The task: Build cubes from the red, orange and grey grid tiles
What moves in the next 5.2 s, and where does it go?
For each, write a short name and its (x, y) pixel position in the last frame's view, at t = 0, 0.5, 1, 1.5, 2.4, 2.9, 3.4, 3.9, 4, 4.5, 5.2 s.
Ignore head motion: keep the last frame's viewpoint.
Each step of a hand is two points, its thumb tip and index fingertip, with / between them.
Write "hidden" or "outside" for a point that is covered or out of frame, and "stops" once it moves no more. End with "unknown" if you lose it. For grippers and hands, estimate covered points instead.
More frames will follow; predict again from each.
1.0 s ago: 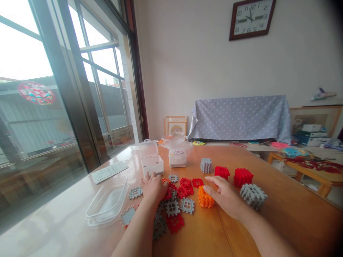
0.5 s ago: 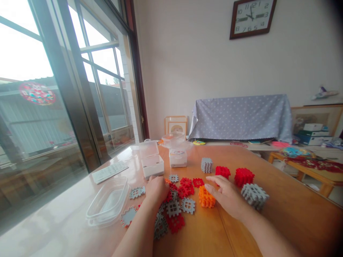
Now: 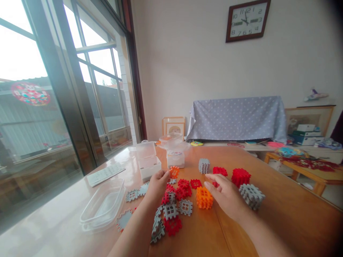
orange grid tile: (174, 172) (195, 181) (202, 200) (198, 184) (203, 193) stops
left hand: (171, 171)/(172, 176) (190, 182)/(189, 184) (197, 190)/(196, 192) (195, 189)/(192, 190) (171, 175)/(170, 175) (156, 190)/(160, 188) (161, 183)/(164, 179) (163, 188)/(159, 182) (165, 214)/(159, 188) (176, 210)/(170, 190) (140, 242)/(138, 215)
right hand: (208, 183)/(206, 176) (205, 187)/(204, 173) (204, 191)/(197, 182) (200, 193)/(199, 176) (211, 188)/(209, 173) (207, 187)/(204, 180) (209, 185)/(206, 181) (213, 184)/(210, 187) (213, 184)/(211, 187) (211, 185)/(209, 190) (211, 187)/(209, 189)

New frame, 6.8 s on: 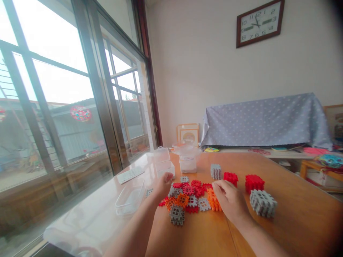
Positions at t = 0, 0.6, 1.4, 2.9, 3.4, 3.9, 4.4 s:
left hand: (173, 180)/(175, 177) (169, 189)/(171, 193) (175, 191)/(174, 192) (175, 185)/(173, 181) unknown

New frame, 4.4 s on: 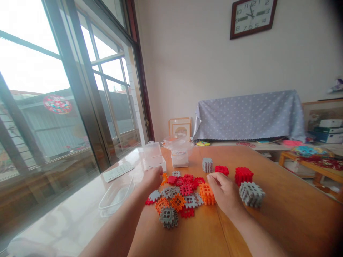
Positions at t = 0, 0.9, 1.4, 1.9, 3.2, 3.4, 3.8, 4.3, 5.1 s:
orange grid tile: (164, 178) (204, 174) (202, 177) (203, 176) (207, 188) stops
left hand: (159, 176)/(162, 175) (199, 183)/(203, 184) (196, 178)/(194, 178) (199, 182)/(196, 182) (193, 205)/(193, 195) (182, 190)/(183, 190) (170, 176)/(172, 178) (177, 207)/(175, 193) (162, 183)/(166, 174)
right hand: (210, 178)/(209, 182) (213, 176)/(210, 169) (212, 174)/(209, 171) (207, 184)/(205, 167) (217, 181)/(214, 176) (216, 182)/(213, 177) (215, 179)/(212, 176) (210, 181)/(207, 181) (210, 180)/(207, 181)

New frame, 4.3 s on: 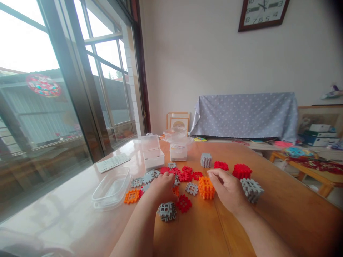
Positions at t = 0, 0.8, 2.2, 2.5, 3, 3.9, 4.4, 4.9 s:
orange grid tile: (176, 191) hidden (209, 175) (207, 178) (207, 182) stops
left hand: (175, 201)/(174, 187) (160, 176)/(165, 167) (196, 186)/(193, 180) (199, 190)/(195, 185) (199, 176)/(201, 180) (199, 174)/(208, 177) (197, 173)/(202, 174) (159, 155)/(168, 158)
right hand: (212, 176)/(209, 176) (212, 175)/(209, 176) (213, 183)/(211, 166) (212, 186)/(210, 168) (222, 167)/(215, 166) (216, 167)/(206, 172) (218, 167)/(211, 169) (198, 185)/(196, 180)

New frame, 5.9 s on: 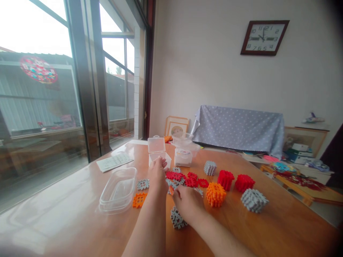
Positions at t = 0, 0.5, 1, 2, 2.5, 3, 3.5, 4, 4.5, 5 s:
orange grid tile: (171, 190) (194, 177) (203, 182) (217, 190) stops
orange grid tile: (139, 201) (139, 201) (139, 201) (139, 201) (139, 201) (160, 188) (185, 173) (203, 172) (223, 179) (249, 211)
left hand: (161, 157)/(162, 159) (192, 169)/(191, 170) (201, 176)/(199, 178) (189, 166)/(187, 168) (156, 156)/(158, 158) (150, 157)/(151, 157) (171, 159)/(171, 161) (201, 177)/(196, 176) (213, 180)/(211, 186) (222, 187)/(222, 184)
right hand: (178, 191)/(177, 198) (203, 178)/(197, 182) (207, 191)/(204, 171) (220, 183)/(217, 173) unknown

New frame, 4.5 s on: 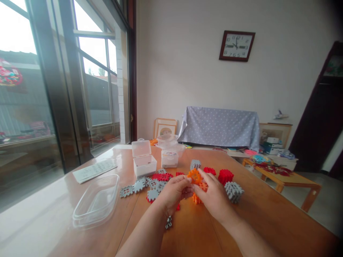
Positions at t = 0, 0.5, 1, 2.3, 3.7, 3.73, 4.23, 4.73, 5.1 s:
orange grid tile: (195, 177) (211, 204) (211, 204) (204, 194) (200, 184) stops
left hand: (192, 179)/(191, 184) (200, 184)/(201, 181) (188, 178)/(185, 177) (200, 193)/(200, 194) (190, 184)/(187, 182) (191, 185)/(187, 182) (192, 187)/(188, 184) (178, 182)/(179, 180) (183, 184)/(186, 184)
right hand: (196, 184)/(198, 169) (202, 183)/(198, 174) (222, 195)/(219, 193) (214, 203)/(211, 188) (206, 192)/(202, 175) (206, 192)/(202, 174) (208, 189)/(204, 177) (216, 180)/(210, 180) (225, 178)/(216, 180)

